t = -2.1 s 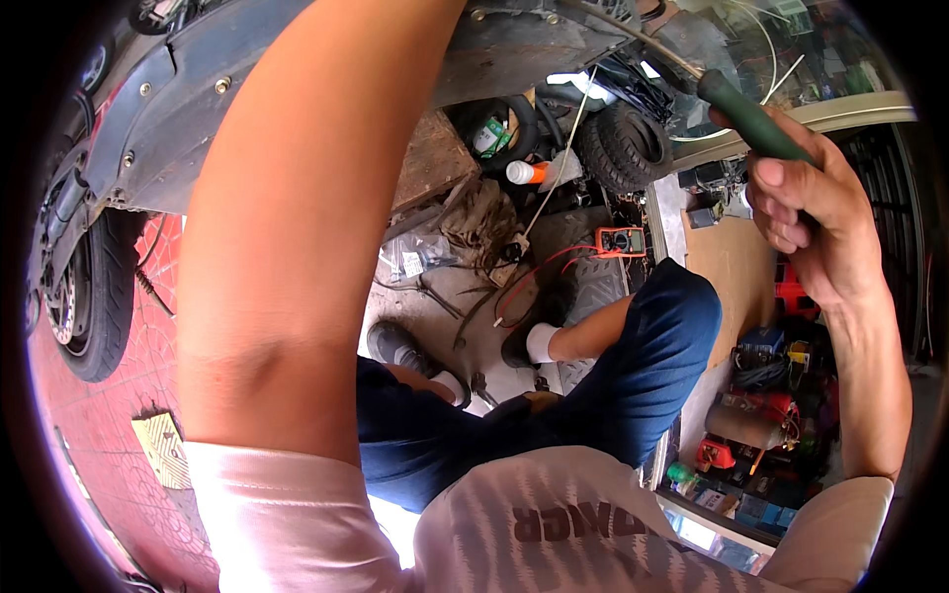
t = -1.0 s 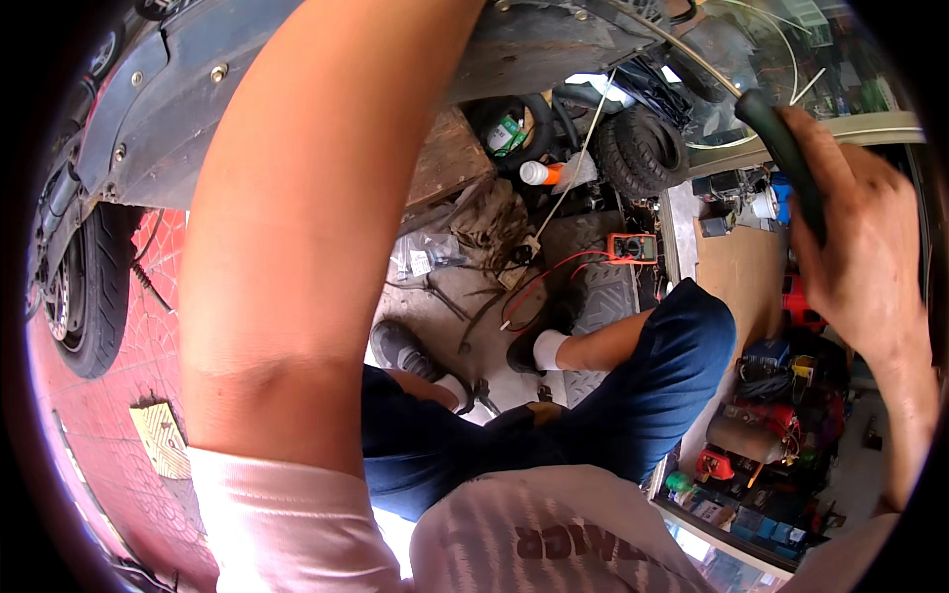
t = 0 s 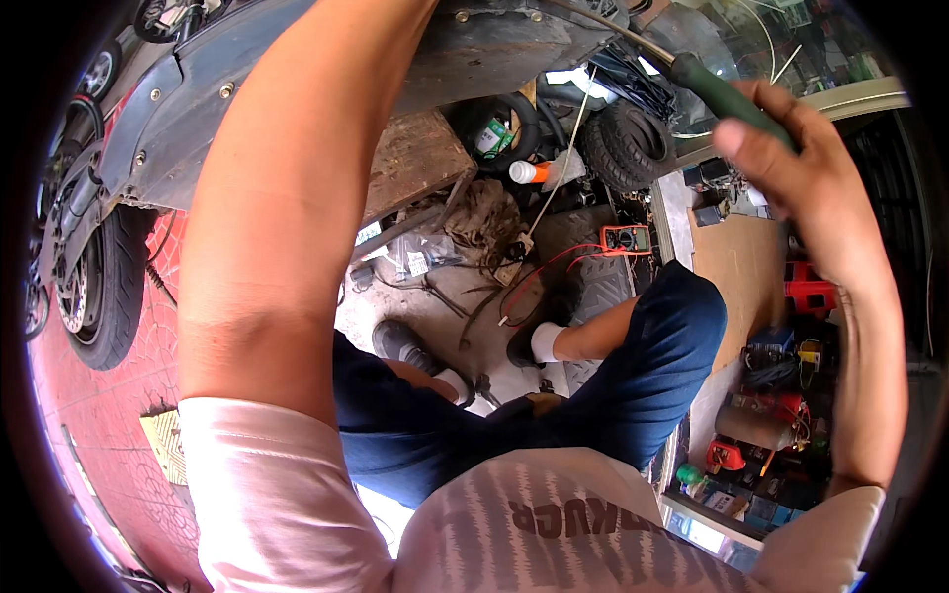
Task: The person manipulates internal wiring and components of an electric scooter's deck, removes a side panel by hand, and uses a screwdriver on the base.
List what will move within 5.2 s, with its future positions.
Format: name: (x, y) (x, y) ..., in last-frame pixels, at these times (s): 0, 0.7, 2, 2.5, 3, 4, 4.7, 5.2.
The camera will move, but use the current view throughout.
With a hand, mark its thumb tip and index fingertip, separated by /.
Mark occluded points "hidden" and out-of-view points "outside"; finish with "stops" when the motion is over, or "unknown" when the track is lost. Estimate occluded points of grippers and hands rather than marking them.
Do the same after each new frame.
green-handled screwdriver: (687, 70) (692, 72) (693, 55) (611, 123) (567, 162) (513, 114) (508, 112) (480, 110)
left hand: outside outside outside (599, 13)/(576, 7) outside outside outside outside
right hand: (730, 136)/(726, 96) (739, 165)/(724, 107) (731, 141)/(744, 66) (760, 204)/(763, 168) (551, 139)/(528, 150) (543, 73)/(483, 73) (537, 64)/(489, 71) (492, 68)/(468, 67)

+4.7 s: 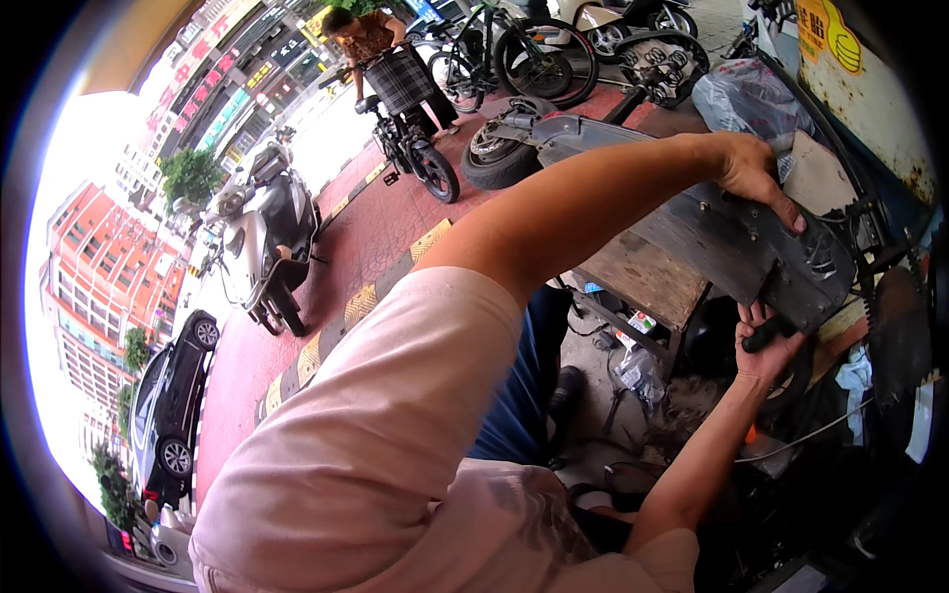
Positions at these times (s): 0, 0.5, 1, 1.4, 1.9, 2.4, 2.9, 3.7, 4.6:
green-handled screwdriver: (761, 337) (758, 327) (768, 323) (709, 348) (700, 367) (691, 386) stops
left hand: (797, 231)/(756, 202) (800, 234)/(769, 210) (806, 237)/(776, 196) (766, 162)/(745, 151) (741, 106)/(703, 103) (713, 288)/(718, 294) (696, 250)/(726, 262) (715, 256)/(735, 276) (731, 288)/(754, 293)
right hand: (809, 319)/(771, 291) (790, 302)/(775, 285) (787, 308)/(780, 282) (691, 349)/(691, 350) (726, 342)/(720, 356) (813, 293)/(781, 261) (832, 327)/(817, 312) (736, 400)/(724, 400) (664, 389)/(667, 393)

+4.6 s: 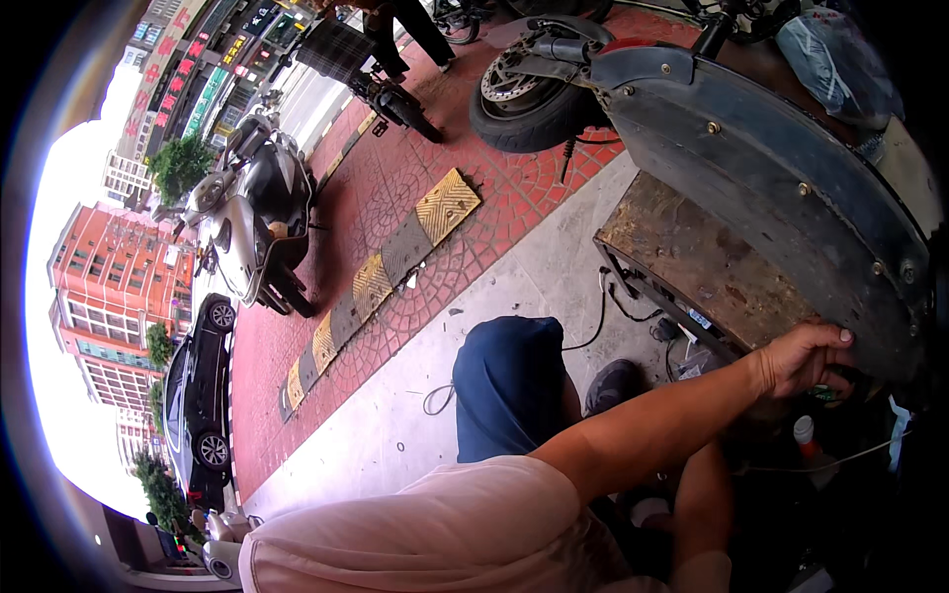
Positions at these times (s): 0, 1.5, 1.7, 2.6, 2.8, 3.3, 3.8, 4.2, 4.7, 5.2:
left hand: (846, 331)/(864, 339) (850, 306)/(864, 314) (847, 308)/(862, 314) (844, 315)/(857, 335) (839, 321)/(849, 346) (841, 331)/(840, 362) (861, 343)/(864, 354) (850, 333)/(859, 337) (866, 414)/(867, 411) unknown
right hand: (722, 377)/(725, 380) (871, 337)/(863, 313) (867, 346)/(859, 318) (860, 354)/(849, 327) (861, 382)/(862, 365) (860, 381)/(851, 380) (843, 357)/(825, 355) (873, 359)/(858, 351) (863, 359)/(861, 339) (860, 350)/(856, 332)

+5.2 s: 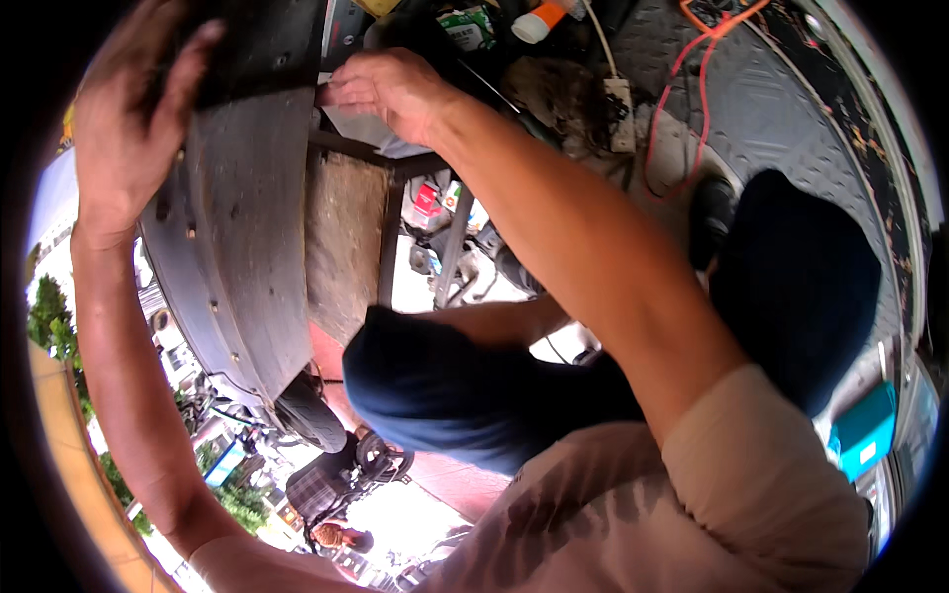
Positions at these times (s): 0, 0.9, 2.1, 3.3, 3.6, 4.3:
right hand: (341, 61)/(333, 74) (305, 131)/(304, 134) (302, 144)/(303, 148) (316, 107)/(309, 90) (324, 83)/(302, 113) (304, 146)/(299, 148)

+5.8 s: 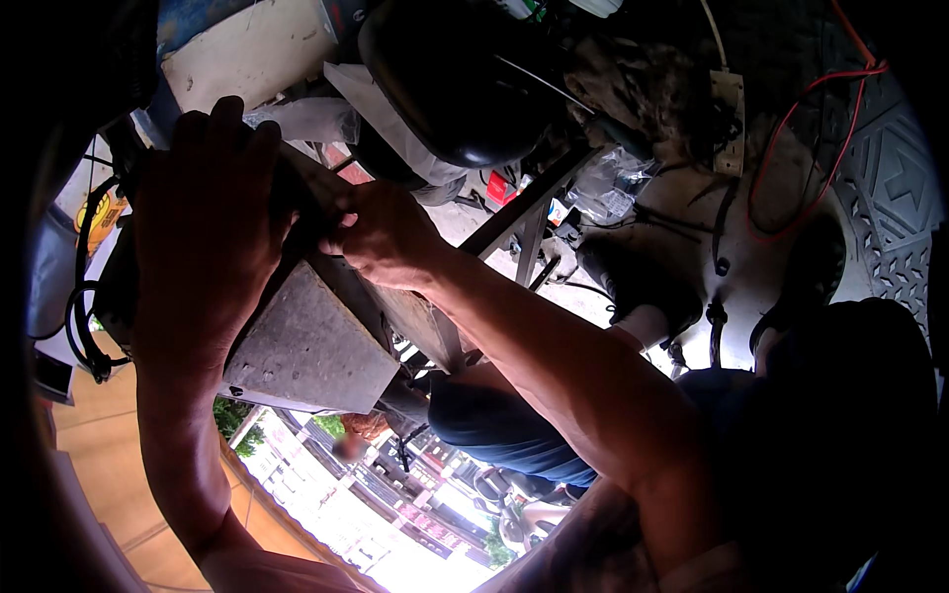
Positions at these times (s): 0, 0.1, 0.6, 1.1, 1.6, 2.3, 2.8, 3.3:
left hand: (265, 209)/(259, 130) (263, 206)/(264, 124) (273, 191)/(262, 139) (261, 205)/(267, 129) (264, 204)/(266, 127) (263, 188)/(267, 125) (261, 173)/(264, 117) (257, 171)/(261, 118)
right hand: (323, 240)/(331, 239) (329, 240)/(332, 236) (338, 245)/(335, 245) (340, 248)/(332, 244) (335, 254)/(332, 251) (325, 237)/(307, 178) (315, 234)/(301, 153) (315, 246)/(312, 145)

